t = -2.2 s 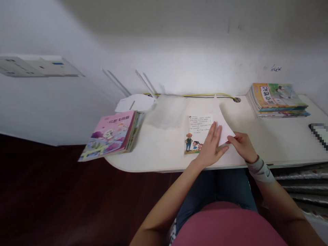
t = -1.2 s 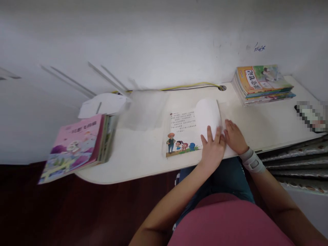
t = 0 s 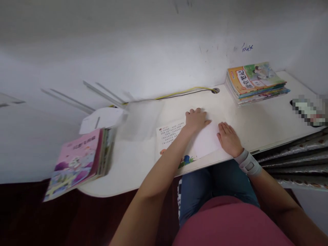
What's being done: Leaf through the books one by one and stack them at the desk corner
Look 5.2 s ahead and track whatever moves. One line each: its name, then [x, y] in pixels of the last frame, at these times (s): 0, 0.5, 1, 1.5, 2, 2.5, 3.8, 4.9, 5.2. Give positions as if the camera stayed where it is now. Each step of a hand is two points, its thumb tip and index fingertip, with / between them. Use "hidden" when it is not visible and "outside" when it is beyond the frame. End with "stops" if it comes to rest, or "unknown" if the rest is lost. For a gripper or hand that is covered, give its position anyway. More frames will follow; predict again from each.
yellow picture book with a house on the cover: [191, 139] [190, 137] [189, 138] [189, 136] [191, 134] [192, 133] [195, 132] [194, 139] [193, 140]
clear plastic book cover: [205, 136] [205, 134] [204, 135] [202, 134] [203, 133] [203, 132] [201, 132] [194, 139] [193, 140]
left hand: [211, 121]/[206, 116] [206, 143]/[199, 126] [204, 156]/[206, 137] [203, 156]/[206, 137] [206, 155]/[209, 137] [206, 155]/[208, 135] [192, 136]/[190, 125] [173, 150]/[165, 138] [173, 150]/[164, 138]
right hand: [219, 134]/[218, 125] [224, 137]/[224, 126] [223, 143]/[221, 131] [223, 144]/[221, 131] [223, 143]/[221, 131] [223, 144]/[221, 130] [223, 144]/[221, 132] [210, 149]/[205, 140] [206, 152]/[204, 141]

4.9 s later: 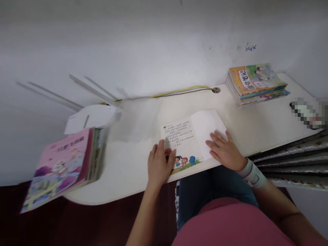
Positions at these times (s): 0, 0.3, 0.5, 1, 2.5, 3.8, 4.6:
yellow picture book with a house on the cover: [195, 140] [194, 141] [195, 140] [197, 138] [199, 139] [196, 140] [202, 138]
clear plastic book cover: [195, 140] [194, 141] [195, 140] [197, 138] [198, 139] [191, 143] [188, 142]
left hand: [173, 152]/[164, 139] [173, 152]/[163, 139] [174, 151]/[164, 139] [173, 152]/[164, 141] [175, 153]/[168, 142] [168, 155]/[168, 142] [175, 153]/[175, 142]
right hand: [212, 151]/[207, 142] [208, 154]/[205, 143] [207, 153]/[206, 142] [209, 152]/[208, 141] [207, 154]/[204, 146] [198, 150]/[201, 152] [174, 152]/[170, 145]

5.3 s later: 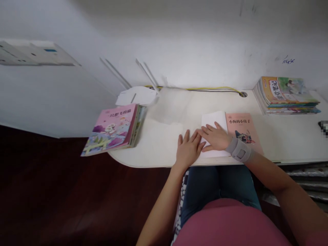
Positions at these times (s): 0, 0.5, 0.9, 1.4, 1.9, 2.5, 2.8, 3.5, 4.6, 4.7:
clear plastic book cover: [208, 135] [206, 135] [204, 135] [201, 134] [201, 134] [202, 137] [202, 138] [203, 140] [200, 138] [201, 137]
left hand: [203, 143]/[201, 132] [201, 140]/[199, 131] [200, 140]/[198, 132] [203, 141]/[198, 132] [203, 140]/[198, 131] [209, 126]/[206, 118] unknown
right hand: [201, 150]/[198, 132] [215, 142]/[214, 130] [212, 140]/[211, 130] [213, 121]/[214, 109] [217, 121]/[221, 113] [214, 122]/[218, 116] [214, 123]/[218, 118] [212, 123]/[215, 117] stops

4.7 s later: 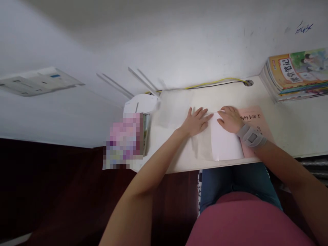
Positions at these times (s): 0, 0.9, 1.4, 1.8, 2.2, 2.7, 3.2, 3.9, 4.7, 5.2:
yellow picture book with a house on the cover: [240, 134] [240, 134] [238, 135] [238, 135] [233, 135] [233, 136] [232, 137] [230, 138] [241, 143] [250, 136]
clear plastic book cover: [207, 137] [208, 138] [206, 141] [206, 141] [204, 140] [205, 139] [204, 139] [203, 141] [226, 144] [249, 138]
left hand: [206, 123]/[212, 115] [197, 147]/[198, 137] [196, 148]/[196, 138] [196, 148]/[197, 138] [194, 148]/[195, 139] [189, 148]/[192, 140] [188, 148]/[192, 142] [187, 149]/[188, 142] [202, 135]/[194, 118] [249, 134]/[235, 116]
right hand: [218, 119]/[218, 115] [218, 118]/[219, 111] [225, 147]/[225, 125] [224, 148]/[225, 128] [219, 147]/[219, 128] [224, 142]/[225, 125] [221, 143]/[225, 124] [219, 150]/[222, 130] [237, 170]/[231, 142] [259, 154]/[255, 140]

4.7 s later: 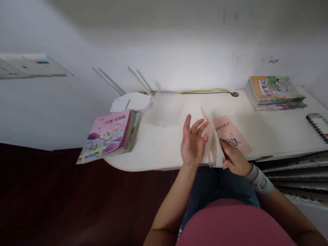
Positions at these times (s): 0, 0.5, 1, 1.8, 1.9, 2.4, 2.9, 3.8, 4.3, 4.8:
yellow picture book with a house on the cover: [224, 138] [233, 136] [225, 134] [227, 135] [227, 135] [229, 136] [229, 136] [229, 136] [226, 136] [226, 135]
clear plastic book cover: [212, 139] [232, 137] [225, 130] [228, 132] [228, 131] [234, 131] [236, 131] [239, 130] [226, 134] [227, 132]
left hand: [191, 129]/[186, 115] [232, 135]/[221, 119] [211, 132]/[199, 123] [229, 139]/[221, 125] [230, 140]/[222, 125] [249, 110]/[249, 114] [251, 125]/[250, 129] [243, 99]/[245, 98] [221, 139]/[216, 127] unknown
right hand: [220, 163]/[217, 140] [240, 151]/[238, 140] [244, 135]/[239, 128] [246, 122]/[242, 124] [247, 119]/[243, 120] [255, 123]/[252, 123] [255, 128]/[253, 120] [253, 137]/[254, 129] [234, 137]/[233, 126] [241, 117]/[243, 122]

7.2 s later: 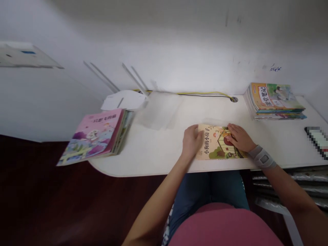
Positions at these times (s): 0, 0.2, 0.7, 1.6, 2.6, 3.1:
yellow picture book with a house on the cover: [220, 142] [220, 142] [219, 143] [214, 144] [217, 135] [274, 91]
clear plastic book cover: [220, 139] [221, 139] [219, 141] [214, 143] [218, 135] [276, 91]
left hand: [202, 131]/[197, 124] [206, 130]/[201, 118] [205, 131]/[202, 130] [197, 127]/[193, 128] [200, 133]/[199, 129] [257, 93]/[258, 90]
right hand: [227, 137]/[226, 126] [227, 136]/[226, 125] [233, 128]/[230, 130] [230, 137]/[230, 129] [242, 127]/[237, 121] [239, 128]/[236, 125]

